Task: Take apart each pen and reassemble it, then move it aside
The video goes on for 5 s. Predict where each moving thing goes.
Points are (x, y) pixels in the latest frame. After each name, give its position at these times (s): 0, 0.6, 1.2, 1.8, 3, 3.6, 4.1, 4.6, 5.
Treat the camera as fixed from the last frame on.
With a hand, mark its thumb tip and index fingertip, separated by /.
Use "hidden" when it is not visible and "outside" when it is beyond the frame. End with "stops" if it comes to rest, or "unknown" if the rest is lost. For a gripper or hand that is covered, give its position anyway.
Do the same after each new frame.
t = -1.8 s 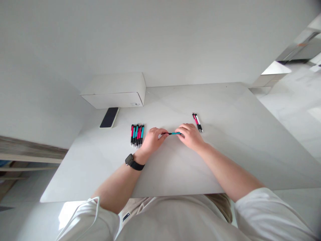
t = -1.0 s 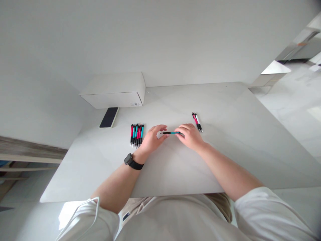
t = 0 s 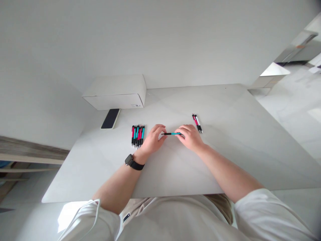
teal click pen: (172, 134) (172, 133) (173, 133) (177, 129) (189, 125) (190, 125) (210, 115) (208, 119) (205, 122)
right hand: (177, 134)/(176, 134) (177, 134)/(176, 133) (177, 134)/(176, 133) (186, 123)/(185, 122) (192, 118)/(194, 117) (194, 117)/(196, 116) (214, 109)/(217, 108) (205, 118)/(204, 116) (206, 119)/(205, 118)

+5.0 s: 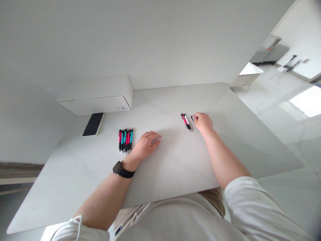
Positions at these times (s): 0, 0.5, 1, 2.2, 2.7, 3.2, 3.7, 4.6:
teal click pen: (194, 120) (193, 122) (190, 122) (185, 122) stops
teal click pen (barrel): (131, 138) (131, 138) (131, 138) (132, 133) (149, 137) (162, 135) (162, 131) (162, 131)
left hand: (159, 141)/(162, 138) (158, 142)/(162, 139) (158, 142)/(163, 139) (134, 134)/(132, 131) (149, 138)/(149, 137) (156, 140)/(157, 134) (154, 134)/(155, 132) (153, 133)/(154, 131)
right hand: (195, 117)/(194, 116) (196, 124)/(191, 120) (191, 122)/(187, 120) (179, 126)/(176, 124) (172, 133)/(168, 131) (170, 135)/(168, 134) (171, 131)/(170, 130) (170, 131)/(166, 130)

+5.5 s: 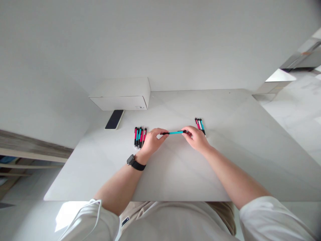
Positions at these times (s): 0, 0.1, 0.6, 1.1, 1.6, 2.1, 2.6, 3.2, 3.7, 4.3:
teal click pen (barrel): (176, 133) (176, 133) (176, 133) (176, 133) (176, 133) (176, 133) (177, 132) (179, 132) (188, 127) (187, 132)
right hand: (184, 134)/(182, 132) (183, 134)/(182, 131) (182, 135)/(182, 131) (183, 134)/(182, 135) (183, 134)/(182, 135) (183, 134)/(182, 132) (184, 133)/(183, 131) (185, 132)/(185, 130) (193, 126)/(192, 124) (192, 130)/(188, 127)

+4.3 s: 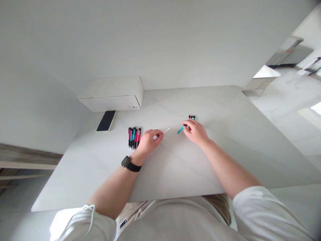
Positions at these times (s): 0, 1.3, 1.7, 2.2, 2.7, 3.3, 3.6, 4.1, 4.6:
thin white ink refill: (167, 131) (166, 130) (166, 130) (167, 131) (168, 137) (169, 134) (169, 133) (171, 129) (175, 136)
right hand: (186, 127)/(182, 125) (185, 128)/(183, 125) (181, 136)/(181, 130) (182, 133)/(179, 128) (173, 138)/(172, 139) (179, 134)/(177, 135) (179, 133)/(177, 134) (180, 126)/(181, 128) (178, 125)/(179, 128)

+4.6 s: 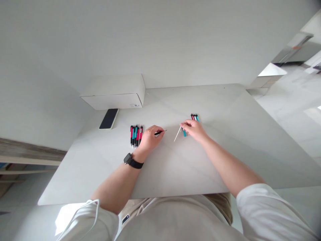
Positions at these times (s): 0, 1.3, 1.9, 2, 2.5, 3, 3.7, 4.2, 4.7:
black pen grip section: (159, 133) (160, 133) (158, 131) (158, 131) (159, 133) (164, 138) (170, 131) stops
thin white ink refill: (178, 134) hidden (173, 129) stops
left hand: (163, 132)/(164, 132) (165, 133)/(166, 133) (164, 131)/(165, 130) (164, 131)/(164, 130) (164, 133)/(164, 127) (169, 139)/(171, 132) (165, 133)/(166, 132) stops
right hand: (180, 124)/(181, 127) (173, 132)/(172, 131) (174, 127)/(174, 128) (174, 128)/(173, 128) (173, 127)/(172, 128) (170, 137)/(171, 140) (176, 130)/(175, 133) (175, 132)/(174, 132) (173, 133)/(173, 133)

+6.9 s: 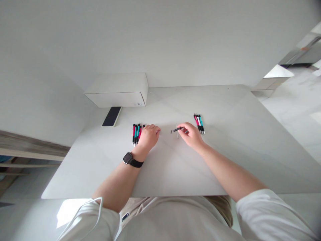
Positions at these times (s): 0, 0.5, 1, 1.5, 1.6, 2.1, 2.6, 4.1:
black pen grip section: (177, 129) (176, 131) (166, 133) stops
left hand: (158, 132)/(160, 132) (155, 129)/(161, 124) (153, 127)/(158, 120) (154, 127)/(158, 119) (155, 127)/(158, 119) (168, 136)/(170, 135) (170, 147)/(172, 146) (158, 128)/(160, 128)
right hand: (180, 130)/(177, 128) (180, 130)/(176, 127) (167, 130)/(167, 129) (166, 129)/(166, 127) (166, 124)/(166, 123) (178, 143)/(177, 142) (181, 149)/(179, 146) (172, 130)/(168, 129)

